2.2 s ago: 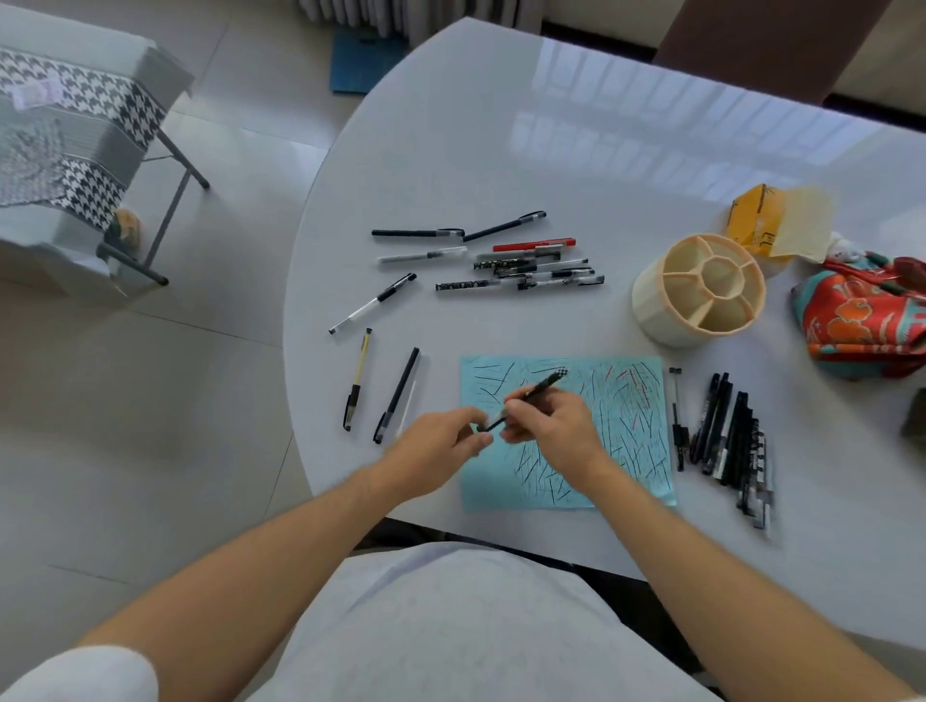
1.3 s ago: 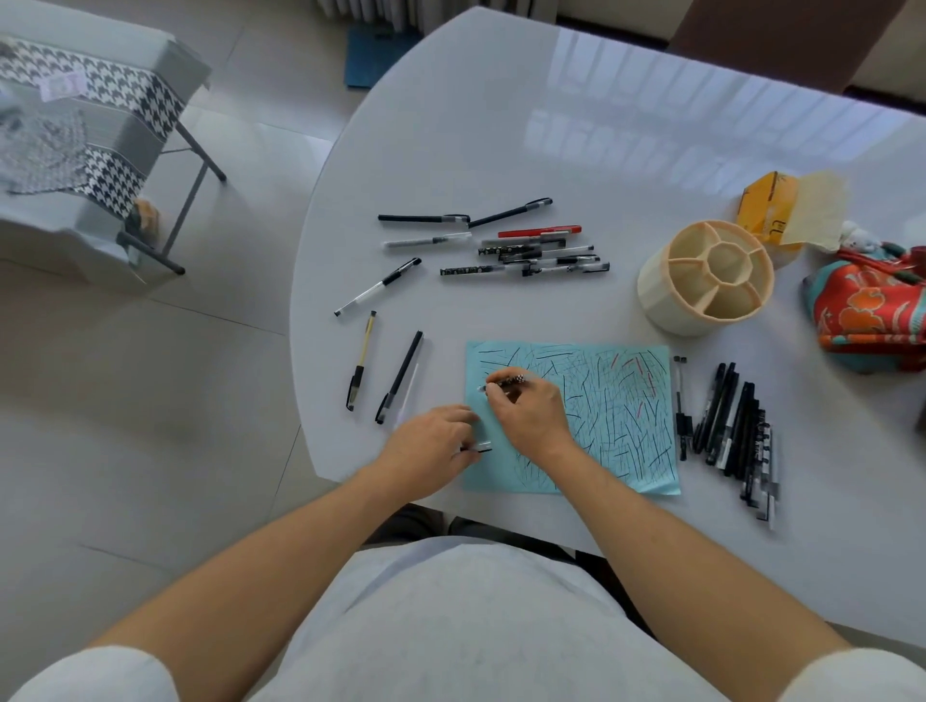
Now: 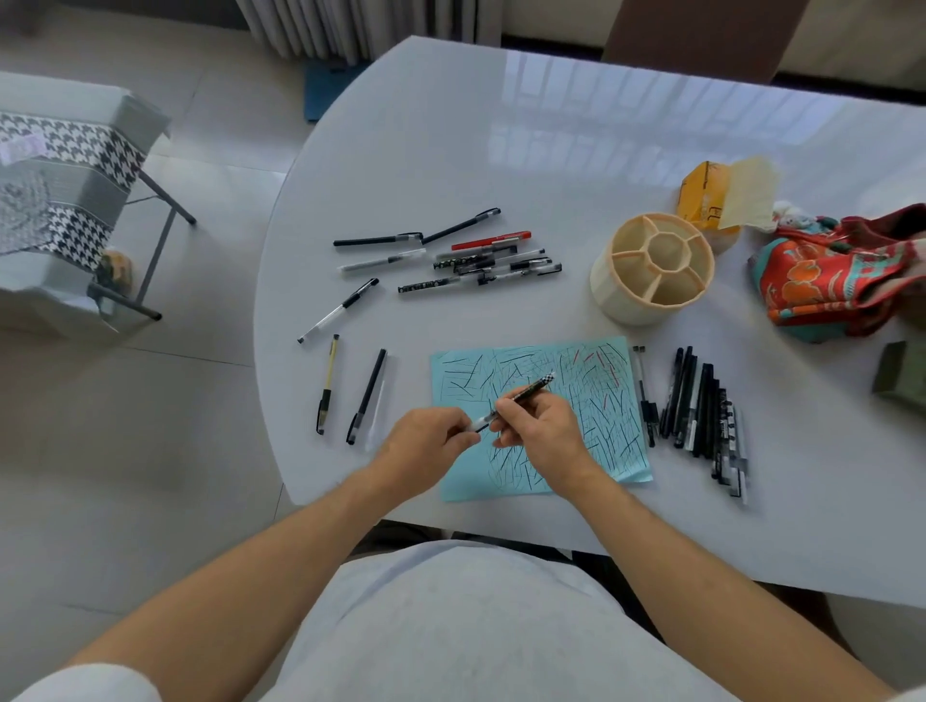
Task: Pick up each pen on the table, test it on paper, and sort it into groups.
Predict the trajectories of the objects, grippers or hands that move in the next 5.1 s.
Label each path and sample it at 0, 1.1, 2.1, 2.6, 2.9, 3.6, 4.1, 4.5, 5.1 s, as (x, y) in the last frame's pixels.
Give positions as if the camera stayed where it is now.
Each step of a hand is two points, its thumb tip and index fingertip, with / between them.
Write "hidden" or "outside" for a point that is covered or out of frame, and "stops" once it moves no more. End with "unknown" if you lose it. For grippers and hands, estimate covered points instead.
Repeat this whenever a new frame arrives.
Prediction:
black patterned pen with clear cap: (514, 402) hidden (657, 390) stops
black patterned pen with clear cap: (437, 284) (437, 284) (482, 362) (532, 363) (463, 374) (495, 365) (512, 408) (571, 390) (635, 365)
left hand: (475, 435)/(464, 444) (422, 441)/(437, 410) (444, 416)/(440, 401) (425, 427)/(408, 443) (445, 452)/(439, 455) (447, 442)/(438, 453) (471, 435)/(460, 449) (506, 429)/(501, 416) (429, 434)/(441, 403)
right hand: (502, 403)/(498, 410) (597, 354)/(597, 345) (475, 370)/(473, 376) (512, 368)/(504, 383) (451, 380)/(443, 388) (486, 368)/(476, 375) (498, 408)/(495, 416) (565, 385)/(558, 390) (632, 374)/(640, 364)

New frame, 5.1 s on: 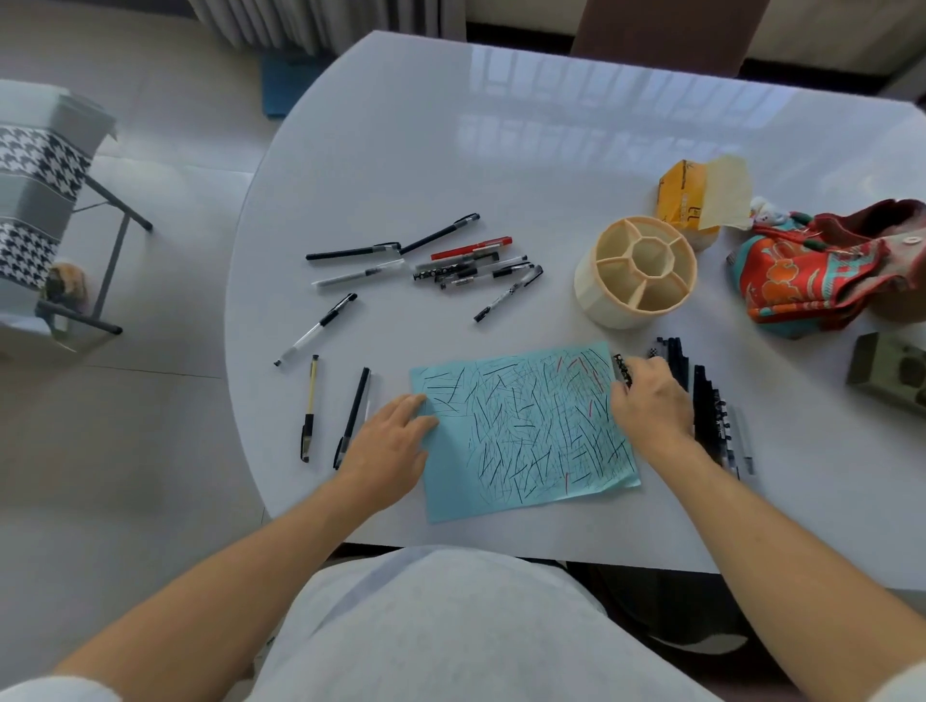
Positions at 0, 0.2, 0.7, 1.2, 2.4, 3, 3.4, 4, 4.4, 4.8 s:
black patterned pen with clear cap: (625, 375) (632, 423) (632, 423) (632, 423) (632, 423) (632, 423) (632, 423) hidden hidden hidden
clear pen with black ends: (508, 294) (508, 294) (502, 302) (501, 428) (496, 415) (507, 439) (512, 435) (614, 397) (629, 387) (628, 392)
left hand: (420, 453)/(430, 420) (416, 448)/(431, 415) (416, 447)/(435, 414) (471, 452)/(457, 468) (443, 480)/(432, 477) (450, 465)/(440, 476) (466, 459)/(455, 469) (430, 458)/(440, 433) (406, 456)/(424, 433) (405, 462)/(425, 433)
right hand: (621, 380)/(627, 369) (547, 324)/(543, 310) (518, 312)/(509, 299) (496, 427)/(489, 438) (485, 417)/(480, 423) (496, 438)/(492, 444) (500, 432)/(496, 443) (607, 383)/(613, 392) (621, 378)/(632, 368) (505, 295)/(490, 269)

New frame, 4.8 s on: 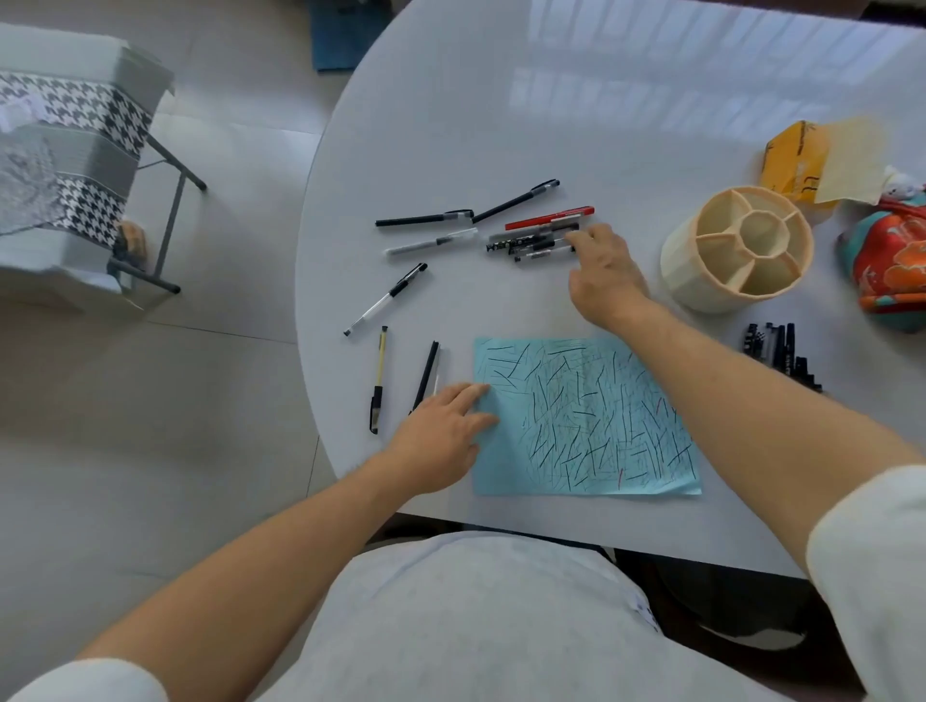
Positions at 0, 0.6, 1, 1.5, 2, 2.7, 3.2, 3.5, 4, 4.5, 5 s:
clear pen with black grip: (553, 252) (621, 353) (596, 420) (575, 407) (629, 382) (603, 398) (606, 429) (587, 426) (454, 380) (406, 382) (420, 389)
white pen with black cap: (386, 298) (386, 298) (386, 298) (386, 298) (386, 298) (386, 298) (386, 298) (386, 298) (386, 298) (376, 308) (524, 314)
left hand: (474, 441)/(494, 412) (532, 427)/(528, 391) (534, 442)/(531, 451) (522, 427)/(512, 439) (484, 442)/(481, 444) (510, 462)/(504, 457) (539, 447)/(527, 452) (530, 441)/(512, 457) (442, 410)/(424, 439) (403, 413)/(386, 404) (463, 381)/(461, 362)
right hand: (586, 271)/(570, 241) (598, 355)/(598, 358) (574, 417)/(568, 426) (560, 400)/(552, 413) (604, 379)/(597, 384) (578, 393)/(569, 392) (577, 419)/(576, 423) (561, 414)/(557, 421) (487, 339)/(490, 356) (409, 286)/(389, 283) (505, 331)/(509, 330)

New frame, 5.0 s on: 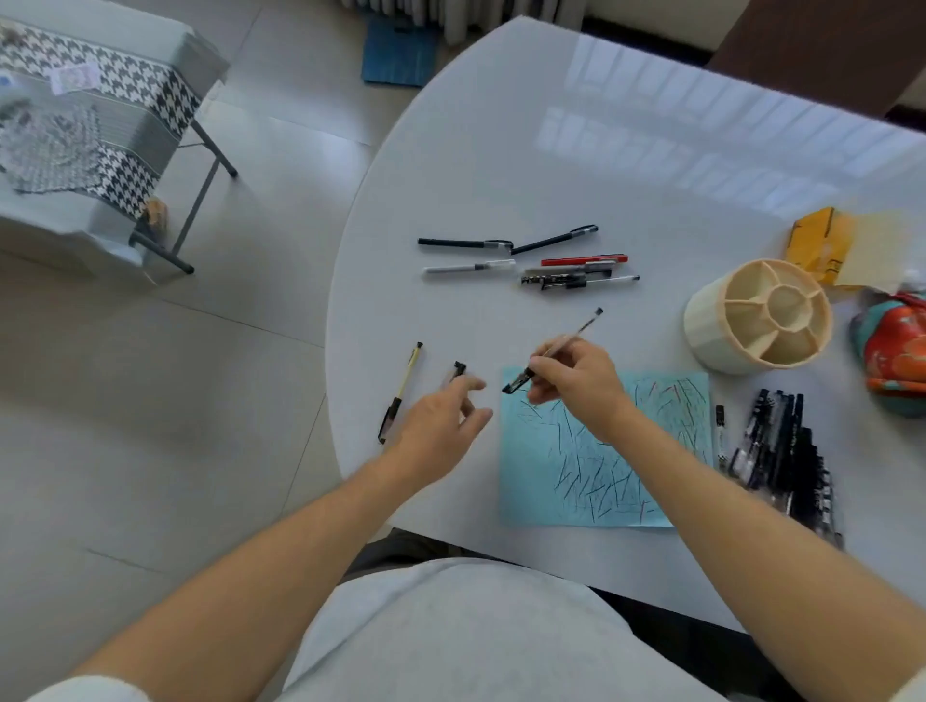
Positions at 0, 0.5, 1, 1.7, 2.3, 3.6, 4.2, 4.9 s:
white pen with black cap: (554, 350) (655, 419) (582, 443) (601, 457) (519, 401) (417, 385) stops
clear pen with black cap: (592, 282) (592, 282) (592, 282) (592, 282) (592, 282) (574, 443) (642, 432) (597, 420)
left hand: (486, 407)/(485, 388) (499, 465)/(481, 478) (525, 483)/(515, 476) (549, 479)/(535, 478) (492, 446)/(479, 462) (538, 441)/(541, 441) (502, 467)/(499, 461) (521, 480)/(517, 478)
right hand: (533, 364)/(536, 363) (633, 415)/(624, 425) (567, 444)/(557, 443) (591, 462)/(585, 463) (538, 392)/(533, 409) (593, 451)/(596, 437) (622, 434)/(613, 437) (581, 423)/(577, 426)

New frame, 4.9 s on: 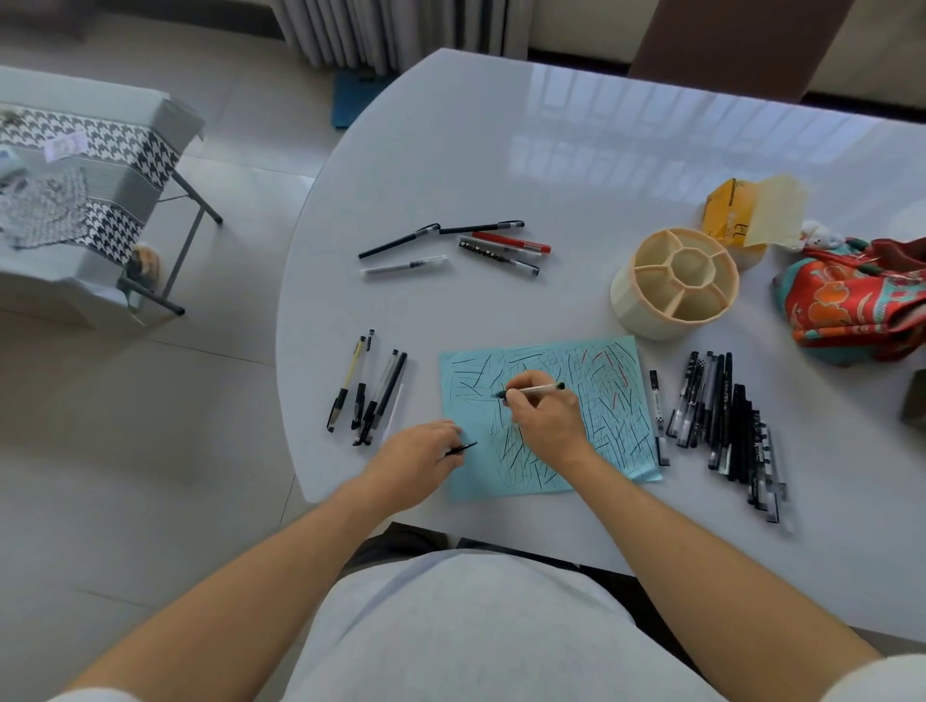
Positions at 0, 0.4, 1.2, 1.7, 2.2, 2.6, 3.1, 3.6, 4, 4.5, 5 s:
clear pen with black cap: (530, 391) (529, 419) (378, 363) (369, 378) (348, 376) stops
black patterned pen with clear cap: (498, 256) (498, 256) (484, 250) (490, 260) (534, 406) (559, 410) (529, 399) (543, 434) (557, 426) (605, 395) (640, 363)
left hand: (461, 453)/(459, 454) (482, 443)/(480, 445) (362, 407)/(361, 419) (359, 406)/(348, 394) (486, 432)/(480, 447) (462, 452)/(458, 455) (469, 460)/(460, 466) (489, 449)/(483, 457) (508, 443)/(495, 456) (519, 424)/(521, 402) (441, 418)/(457, 396)
right hand: (512, 393)/(507, 396) (515, 422)/(511, 425) (507, 276)/(508, 270) (505, 288)/(505, 278) (514, 415)/(505, 420) (540, 409)/(531, 409) (513, 399)/(512, 402) (525, 436)/(521, 440) (542, 423)/(536, 430) (600, 389)/(593, 394) (635, 376)/(643, 363)

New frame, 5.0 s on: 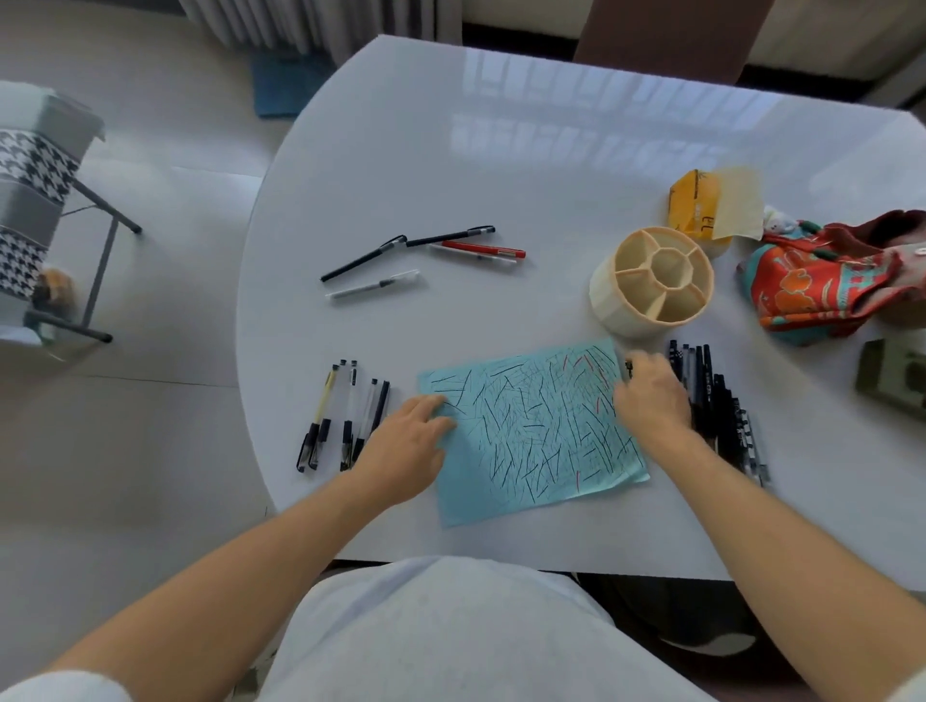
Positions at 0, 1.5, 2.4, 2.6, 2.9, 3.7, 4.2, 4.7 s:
black patterned pen with clear cap: (631, 369) (658, 428) stops
gray pen: (475, 255) (535, 409) (519, 407) (521, 432) (520, 438) (562, 421) (554, 431) (613, 397)
left hand: (436, 447)/(449, 420) (453, 449)/(437, 471) (456, 483)/(447, 483) (464, 473)/(457, 474) (478, 473)/(470, 486) (522, 450)/(513, 460) (517, 459)/(510, 476) (467, 469)/(473, 436)
right hand: (625, 379)/(630, 364) (518, 408)/(508, 426) (504, 411)/(500, 412) (504, 438)/(505, 440) (507, 445)/(506, 447) (551, 420)/(547, 427) (539, 433)/(534, 438) (608, 400)/(611, 401)

